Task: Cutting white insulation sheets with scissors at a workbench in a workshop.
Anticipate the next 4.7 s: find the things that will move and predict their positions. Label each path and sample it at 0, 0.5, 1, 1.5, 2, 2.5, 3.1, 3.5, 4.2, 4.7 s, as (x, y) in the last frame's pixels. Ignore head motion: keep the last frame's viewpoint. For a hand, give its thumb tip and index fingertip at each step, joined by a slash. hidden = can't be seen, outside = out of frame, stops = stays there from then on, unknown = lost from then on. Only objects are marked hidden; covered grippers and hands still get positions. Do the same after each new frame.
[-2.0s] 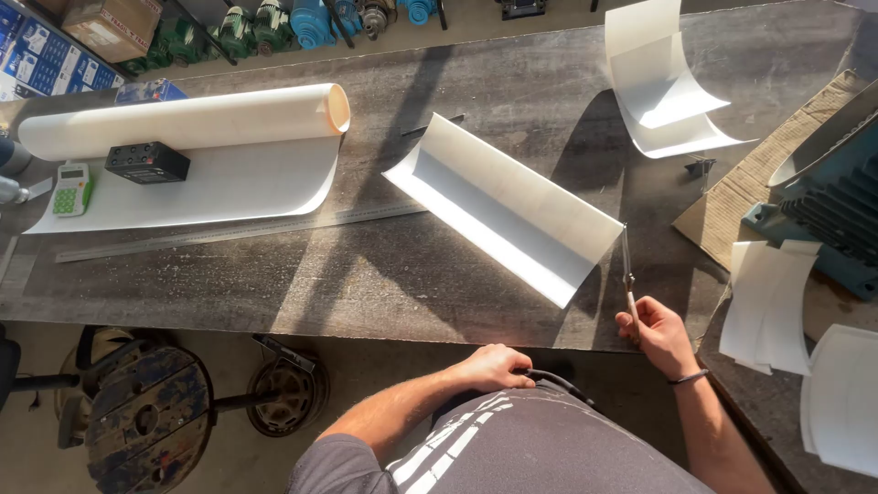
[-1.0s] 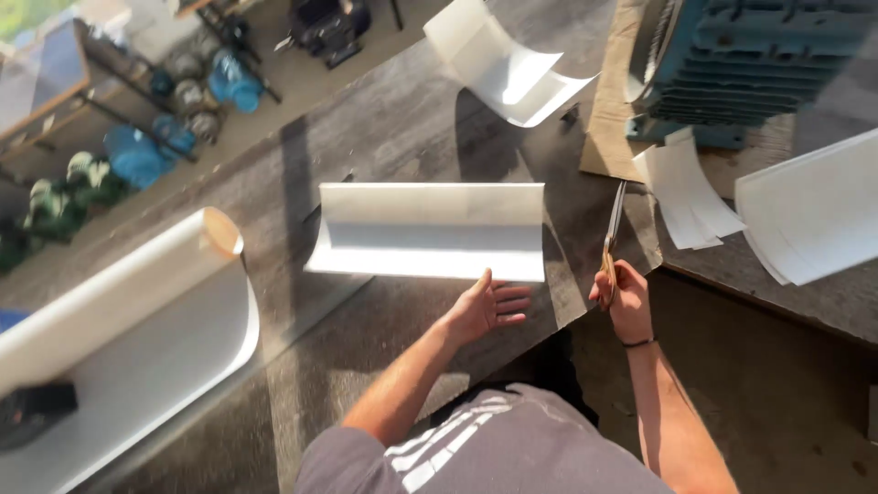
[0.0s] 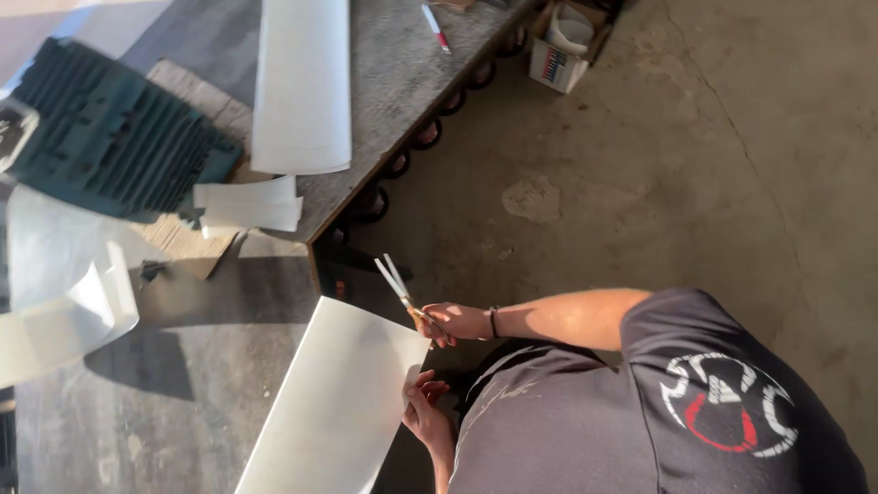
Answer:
brass-handled scissors: (409, 303) (400, 294) (406, 294) (398, 305) (418, 326) (389, 336) (390, 332) (391, 330) (397, 331) (400, 330)
curled white insulation sheet: (329, 419) (399, 426) (339, 410) (310, 418) (261, 454) (285, 449) (287, 450) (286, 452) (289, 453) (293, 456)
left hand: (406, 390)/(427, 374) (425, 385)/(427, 373) (408, 380)/(420, 361) (398, 365)/(430, 350) (350, 357)/(368, 345) (364, 343)/(373, 334) (371, 336)/(376, 328) stops
right hand: (425, 313)/(427, 333) (425, 338)/(431, 325) (425, 336)/(444, 322) (419, 326)/(420, 324) (444, 348)/(453, 332) (409, 362)/(413, 344) (411, 361)/(417, 340) (413, 357)/(418, 338) (418, 358)/(420, 339) (422, 357)/(430, 337)

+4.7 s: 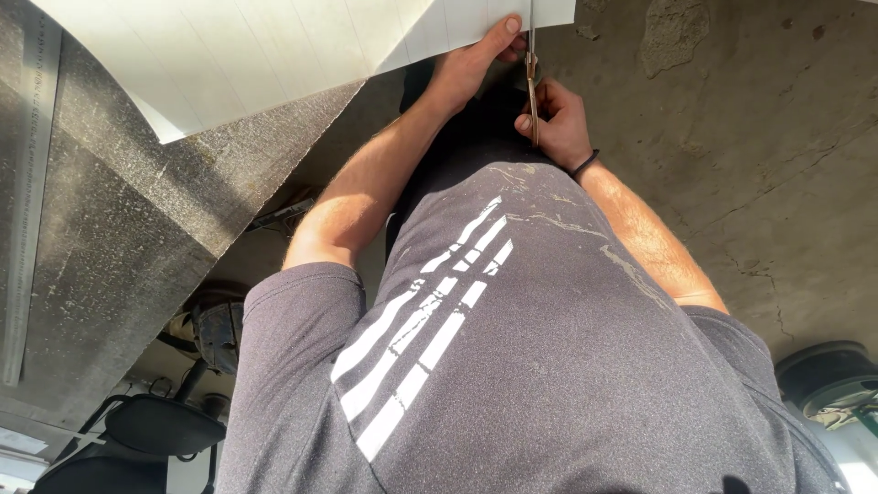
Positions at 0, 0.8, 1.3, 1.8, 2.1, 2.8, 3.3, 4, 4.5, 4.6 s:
brass-handled scissors: (531, 66) (532, 59) (529, 59) (531, 62) (532, 59) (537, 59) (550, 63) (555, 56) (551, 50) (553, 47)
curled white insulation sheet: (316, 25) (316, 19) (313, 20) (312, 17) (313, 5) (323, 4) outside outside outside outside
left hand: (513, 27)/(520, 30) (514, 22)/(521, 27) (510, 23)/(517, 32) (511, 23)/(518, 31) (514, 29)/(522, 42) (520, 40)/(528, 58) (532, 61)/(534, 78) (528, 78)/(531, 90) (523, 76)/(526, 96) (522, 82)/(527, 89)
right hand: (515, 121)/(533, 112) (518, 119)/(531, 106) (515, 118)/(533, 111) (513, 121)/(534, 113) (514, 118)/(533, 113) (519, 115)/(539, 110) (531, 106)/(533, 91) (535, 101)/(538, 86) (529, 101)/(544, 98) (528, 105)/(545, 100)

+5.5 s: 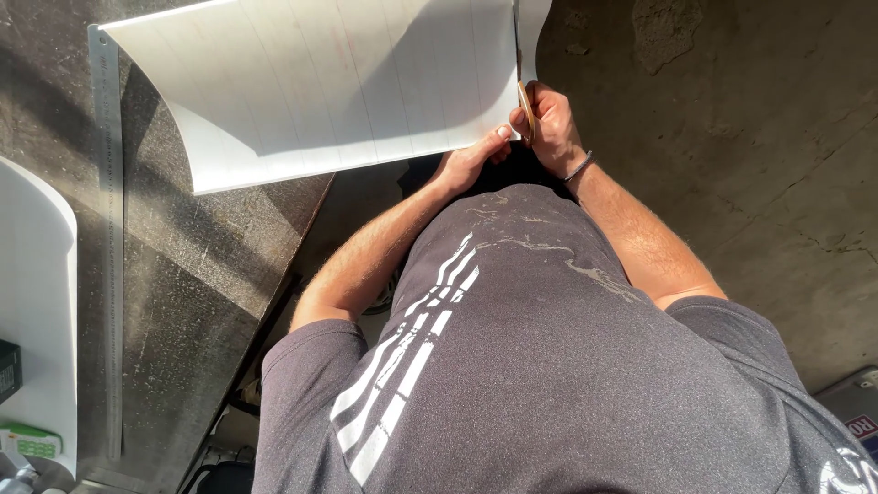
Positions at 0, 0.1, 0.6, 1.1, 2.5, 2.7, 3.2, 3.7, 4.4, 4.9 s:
brass-handled scissors: (520, 63) (519, 61) (518, 59) (494, 78) outside outside (516, 33) (520, 86) (479, 76) (485, 66)
curled white insulation sheet: (343, 80) (343, 78) (345, 78) (337, 102) (210, 35) (209, 52) (244, 47) (222, 24) (302, 53) (306, 71)
left hand: (502, 131)/(507, 149) (503, 132)/(508, 148) (503, 131)/(516, 161) outside outside (322, 10)/outside (411, 79)/(402, 47) (393, 77)/(412, 63) (433, 61)/(446, 59) (449, 48)/(459, 45)
right hand: (514, 115)/(518, 115) (515, 116)/(518, 114) (511, 116)/(526, 117) (487, 140)/(503, 134) outside outside (509, 98)/(528, 95) (521, 146)/(525, 138) (491, 123)/(503, 116) (492, 123)/(508, 111)

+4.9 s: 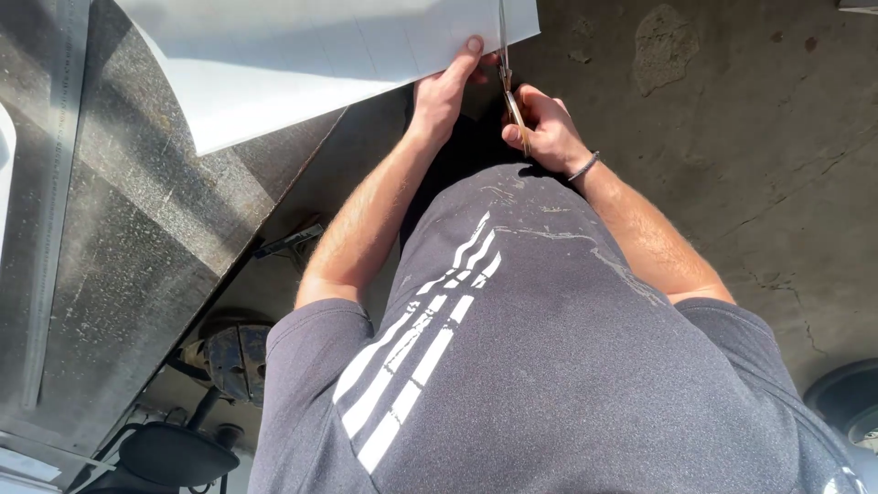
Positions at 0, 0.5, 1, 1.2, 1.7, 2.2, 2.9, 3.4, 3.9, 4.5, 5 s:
brass-handled scissors: (505, 74) (504, 81) (506, 83) (506, 83) (507, 85) (508, 86) (508, 86) (506, 89) (515, 90) (525, 94) (523, 95)
curled white insulation sheet: (322, 38) (327, 53) (332, 57) (334, 58) (337, 56) (335, 62) (329, 58) (315, 48) (336, 57) (354, 50) (353, 59)
left hand: (473, 48)/(482, 48) (478, 55)/(481, 48) (481, 55)/(489, 52) (481, 56)/(488, 53) (483, 55)/(492, 58) (480, 56)/(494, 63) (480, 56)/(492, 61) (478, 61)/(494, 77) (491, 84)/(503, 100) (505, 98)/(511, 118) (503, 98)/(509, 118)
right hand: (502, 132)/(516, 124) (499, 136)/(508, 119) (497, 138)/(511, 122) (497, 141)/(511, 124) (496, 142)/(508, 121) (496, 143)/(515, 128) (500, 142)/(520, 133) (500, 147)/(519, 138) (507, 143)/(503, 111) (510, 133)/(512, 113) (505, 134)/(512, 114)

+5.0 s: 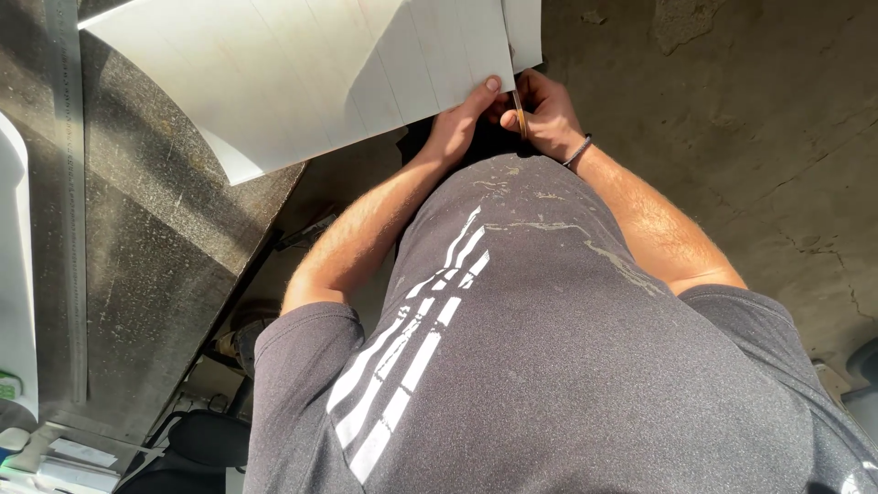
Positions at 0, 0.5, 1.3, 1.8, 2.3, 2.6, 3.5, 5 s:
brass-handled scissors: (514, 77) (516, 61) (518, 52) (503, 54) (493, 43) (482, 15) outside outside
curled white insulation sheet: (329, 62) (331, 51) (344, 52) (340, 59) (255, 51) (214, 42) outside (182, 74)
left hand: (492, 85)/(503, 101) (490, 99)/(502, 109) (495, 102)/(506, 116) (445, 72)/(439, 67) outside outside outside outside
right hand: (499, 122)/(506, 97) (508, 110)/(519, 103) (509, 106)/(524, 102) (497, 116)/(521, 111) (484, 102)/(501, 94) (481, 87)/(486, 75) (465, 79)/(474, 58) (470, 75)/(478, 50)

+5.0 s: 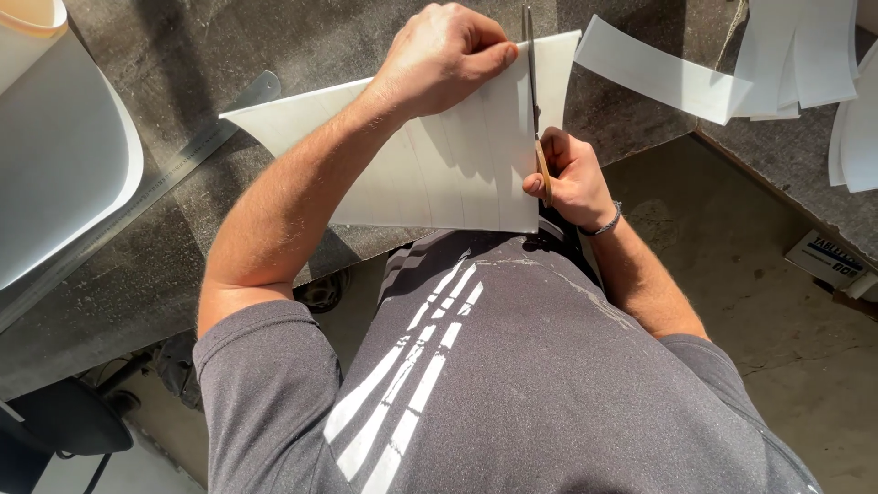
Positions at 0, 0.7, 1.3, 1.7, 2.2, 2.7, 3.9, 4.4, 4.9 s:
brass-handled scissors: (536, 118) (574, 70) (530, 160) (553, 206) (591, 174) (620, 160) (598, 144) (629, 97) (636, 103)
curled white insulation sheet: (405, 154) (323, 148) (424, 177) (424, 177) (424, 177) (424, 177) (453, 33) (476, 63) (473, 90)
narrow white insulation strip: hidden (566, 89) outside outside outside outside outside hidden hidden
left hand: (510, 54)/(501, 66) (439, 66)/(426, 68) (554, 196)/(566, 164) (568, 230)/(568, 222) (606, 204)/(605, 196) (640, 182)/(628, 191) (496, 106)/(512, 75) (488, 148)/(500, 130) (492, 126)/(536, 141)
right hand: (525, 183)/(535, 164) (550, 140)/(537, 110) (520, 216)/(540, 205) (513, 252)/(530, 219) (543, 244)/(552, 218) (581, 217)/(546, 209) (578, 174)/(548, 179) (574, 132)/(577, 125) (585, 142)/(581, 130)

